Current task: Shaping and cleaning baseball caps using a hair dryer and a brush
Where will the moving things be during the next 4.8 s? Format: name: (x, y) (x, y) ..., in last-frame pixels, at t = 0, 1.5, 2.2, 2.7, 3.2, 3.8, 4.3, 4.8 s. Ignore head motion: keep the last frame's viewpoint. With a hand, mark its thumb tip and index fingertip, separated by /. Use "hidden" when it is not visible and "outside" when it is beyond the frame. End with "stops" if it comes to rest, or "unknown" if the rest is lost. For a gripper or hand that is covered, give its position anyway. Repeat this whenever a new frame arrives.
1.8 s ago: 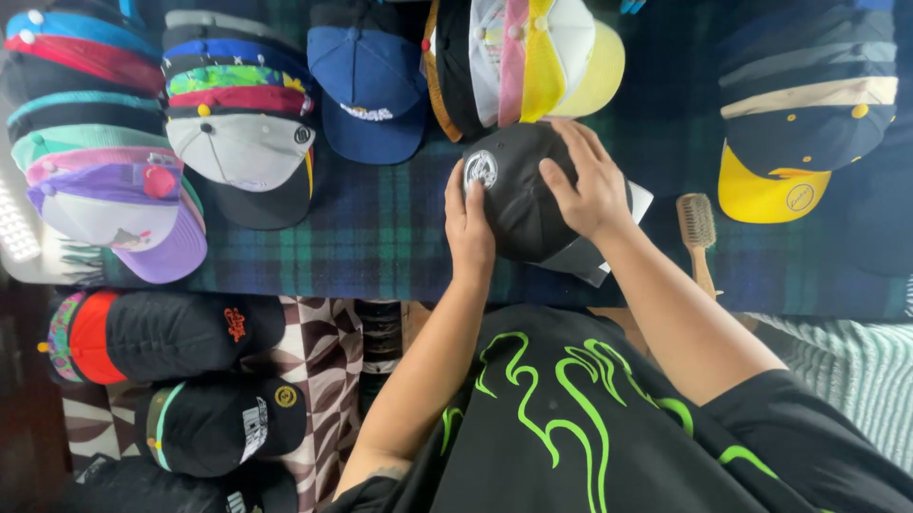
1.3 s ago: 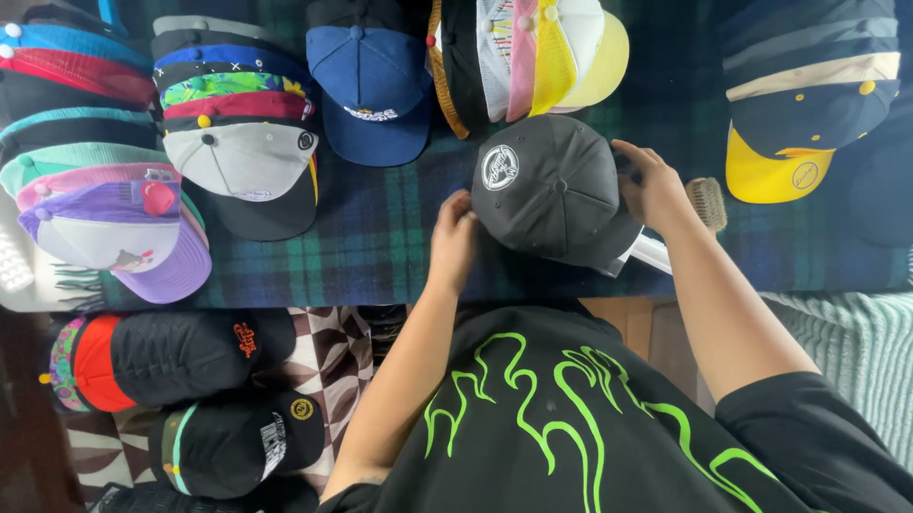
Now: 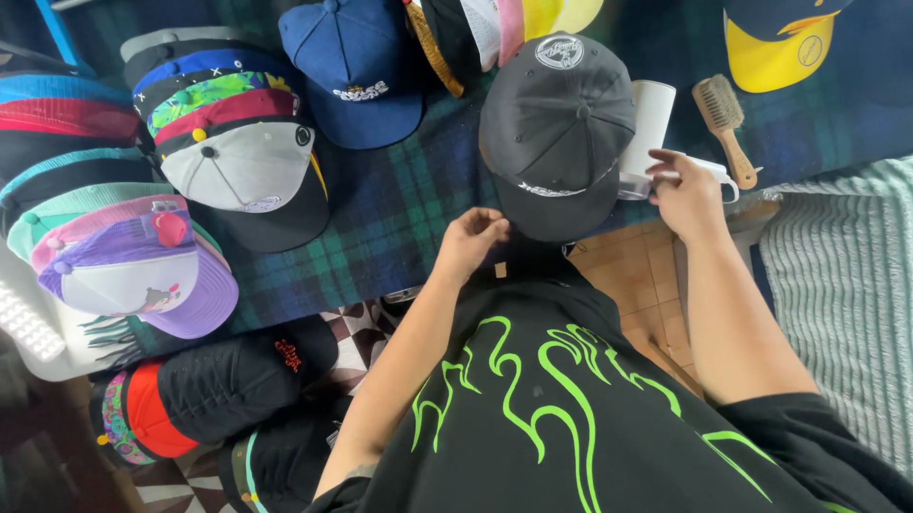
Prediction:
dark gray cap with round white logo: (558, 135) (594, 119) (562, 129) (559, 139) (552, 150) (546, 154) (566, 139) (564, 136)
left hand: (507, 223)/(501, 216) (519, 111)/(501, 90) (505, 169)/(501, 162) (548, 217)/(527, 212) (587, 216)/(576, 239) (566, 218)/(565, 245) (610, 199)/(620, 213) (640, 214)/(628, 195)
right hand: (660, 181)/(651, 154) (652, 64)/(641, 19) (663, 61)/(636, 45) (536, 66)/(524, 34) (535, 141)/(562, 62) (550, 110)/(558, 53) (552, 90)/(537, 57) (559, 88)/(539, 54)

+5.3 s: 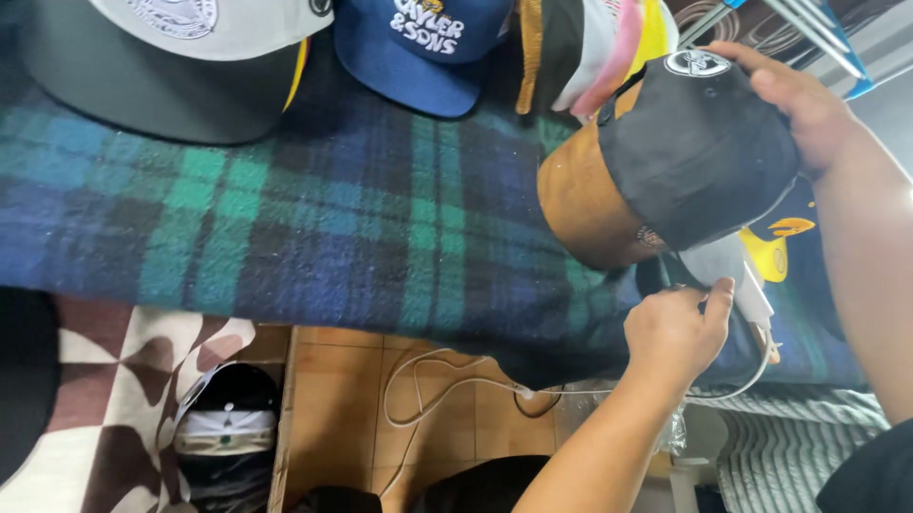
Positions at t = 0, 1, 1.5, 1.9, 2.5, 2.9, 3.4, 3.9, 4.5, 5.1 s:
dark gray cap with round white logo: (699, 154) (687, 186) (644, 223) (646, 220) (708, 180) (707, 181) (770, 156) (740, 168) (666, 197) (692, 183)
wooden brush: (753, 286) (753, 286) (753, 286) (753, 286) (753, 286) (753, 286) (753, 286) (752, 282) (725, 294) (702, 236)
left hand: (722, 281)/(709, 319) (675, 292)/(664, 305) (643, 297)/(627, 303) (637, 236)/(570, 227) (719, 74)/(672, 109) (704, 28)/(654, 45) (786, 77)/(781, 34) (731, 82)/(688, 107) (687, 280)/(639, 284) (680, 256)/(617, 250)
right hand: (752, 78)/(708, 53) (727, 74)/(698, 82) (695, 269)/(693, 245) (695, 323)/(686, 331) (713, 264)/(698, 273) (787, 179)/(754, 170) (801, 125)/(793, 87) (809, 246)/(798, 235) (802, 319)/(780, 319) (858, 229)/(852, 178)

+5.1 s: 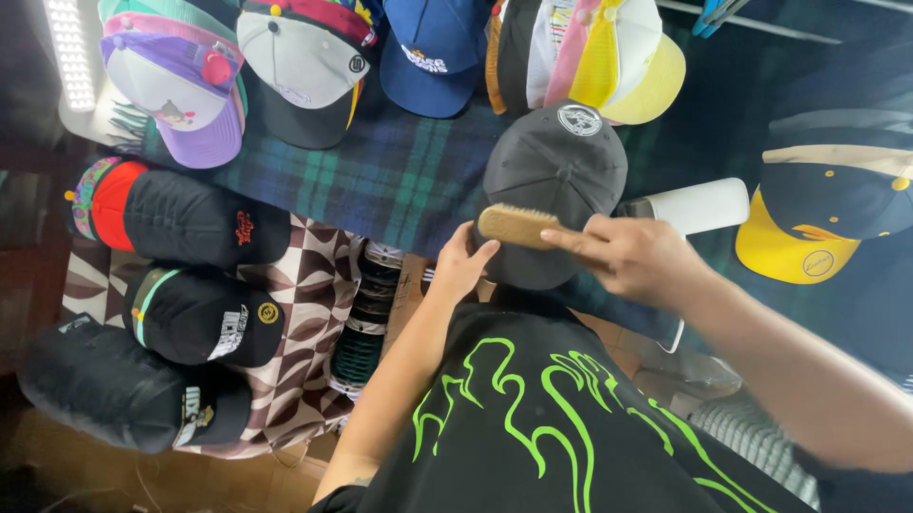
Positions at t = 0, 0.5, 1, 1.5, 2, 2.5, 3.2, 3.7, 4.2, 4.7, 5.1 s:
dark gray cap with round white logo: (553, 190) (537, 198) (524, 213) (543, 182) (541, 188) (539, 184) (544, 182) (544, 182) (538, 186) (538, 183) (548, 170)
wooden brush: (535, 231) (564, 120) (494, 87) (645, 134) (557, 326) (532, 296) (463, 190) (541, 315) (599, 239) (567, 263) (615, 255)
left hand: (495, 242)/(482, 225) (483, 244)/(478, 238) (470, 260)/(473, 249) (444, 251)/(452, 239) (464, 225)/(471, 217) (449, 202)/(463, 205) (431, 174)/(455, 211) (444, 171)/(469, 199) (457, 185)/(471, 207) (460, 212)/(469, 231) (453, 211)/(460, 220)
right hand: (591, 261)/(548, 231) (579, 143)/(587, 142) (479, 114)/(493, 118) (632, 167)/(646, 143) (536, 352)/(558, 338) (520, 333)/(528, 312) (474, 238)/(461, 205) (518, 346)/(533, 330) (566, 277)/(590, 258) (547, 293)/(566, 271) (584, 282)/(619, 272)

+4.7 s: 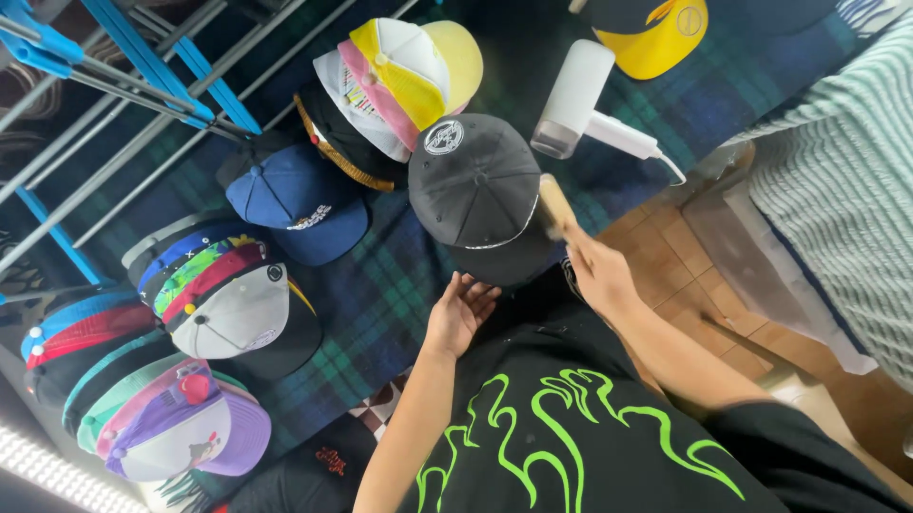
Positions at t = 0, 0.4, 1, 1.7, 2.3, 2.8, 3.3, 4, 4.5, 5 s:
dark gray cap with round white logo: (479, 195) outside stops
wooden brush: (561, 217) (582, 175) (640, 96) (691, 43) stops
black cap with white SUPER lettering: hidden hidden hidden outside outside outside outside outside (675, 11) (663, 17)
bunch of nested caps with yellow-brimmed navy front cap: (649, 29) (649, 29) (649, 29) outside outside outside outside outside outside outside
left hand: (455, 273)/(475, 276) (450, 277)/(462, 277) (504, 44)/(519, 51) outside outside outside outside outside outside outside
right hand: (573, 249)/(566, 221) (585, 213)/(597, 180) (658, 119)/(656, 114) outside outside outside outside outside (705, 28)/(705, 35) (704, 36)/(701, 47)

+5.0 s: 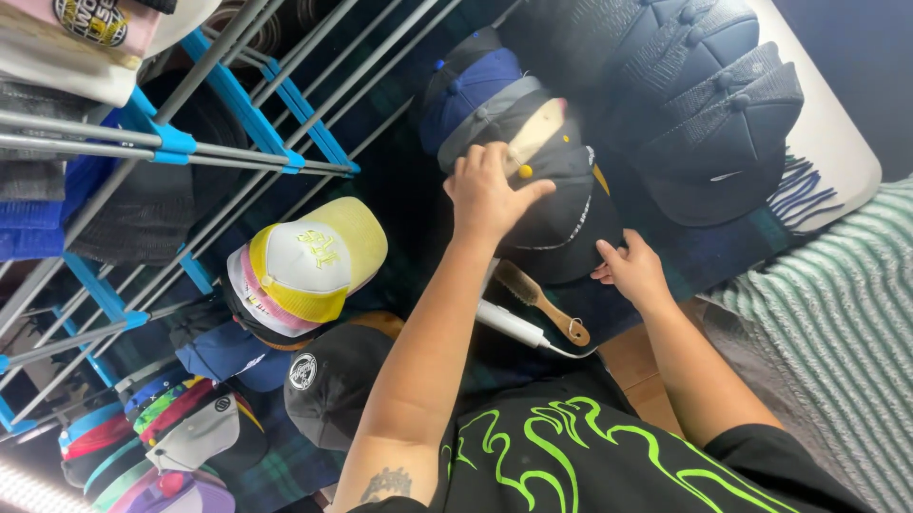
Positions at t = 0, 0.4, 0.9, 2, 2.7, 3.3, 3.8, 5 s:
dark gray cap with round white logo: (337, 382) (337, 382) (337, 382) (337, 382) (337, 382) (337, 382) (307, 467) (374, 375)
wooden brush: (539, 299) (539, 299) (539, 299) (539, 299) (539, 299) (539, 299) (539, 299) (510, 323)
black cap with white SUPER lettering: (559, 217) (625, 287) (553, 208) (536, 204) (548, 206) (538, 214) (529, 221) (529, 221)
bunch of nested caps with yellow-brimmed navy front cap: (539, 147) (596, 251) (524, 141) (509, 148) stops
left hand: (550, 192)/(504, 155) (613, 315)/(595, 272) (532, 174)/(502, 137) (461, 76)/(432, 51) (559, 248)/(510, 230) (460, 331)/(454, 286) (326, 396)/(318, 374) (380, 427)/(381, 420)
right hand: (598, 243)/(608, 239) (630, 274)/(631, 264) (603, 226)/(618, 205) (564, 263)/(583, 221) (604, 159)/(601, 149) (562, 234)/(585, 177) (336, 418)/(312, 393) (541, 332)/(545, 313)

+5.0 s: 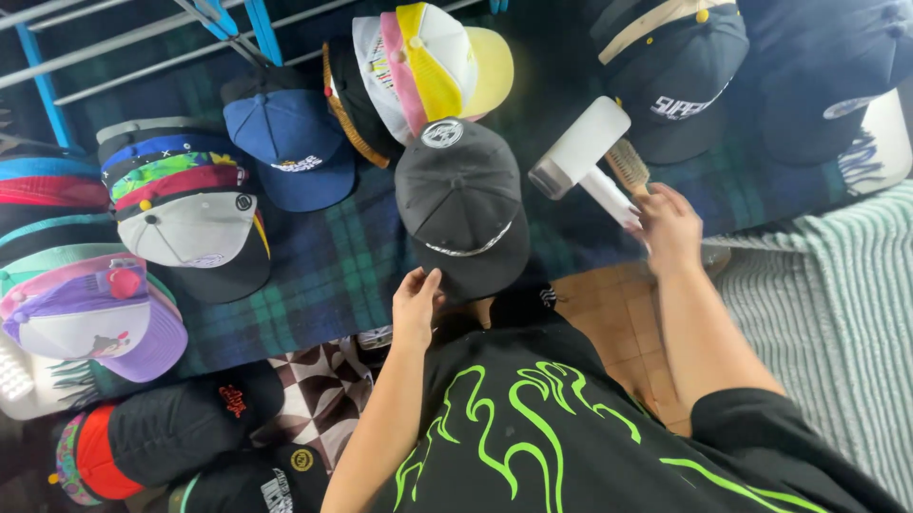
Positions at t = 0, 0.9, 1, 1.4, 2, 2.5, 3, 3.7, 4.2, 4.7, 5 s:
dark gray cap with round white logo: (462, 204) (455, 205) (456, 205) (457, 204) (466, 205) (466, 205) (466, 205) (479, 233) (493, 192) (468, 194) (465, 200)
white handheld steamer-style dryer: (585, 157) (585, 157) (585, 157) (581, 154) (621, 157) (494, 160) (407, 171) (310, 259) (345, 297) (315, 162) (347, 97)
left hand: (436, 272)/(431, 271) (465, 279)/(457, 284) (466, 277)/(458, 284) (465, 278)/(456, 283) (417, 306)/(411, 296) (434, 310)/(429, 292) (409, 315)/(404, 294) (444, 307)/(437, 289) (445, 287)/(439, 278) (437, 293)/(434, 288) (436, 293)/(434, 289)
right hand: (652, 198)/(657, 185) (626, 200)/(639, 172) (634, 209)/(648, 170) (594, 219)/(601, 169) (619, 232)/(638, 204) (527, 233)/(539, 172) (460, 219)/(440, 182) (353, 248)/(309, 262) (343, 288)/(336, 287) (302, 165)/(292, 148) (364, 78)/(342, 60)

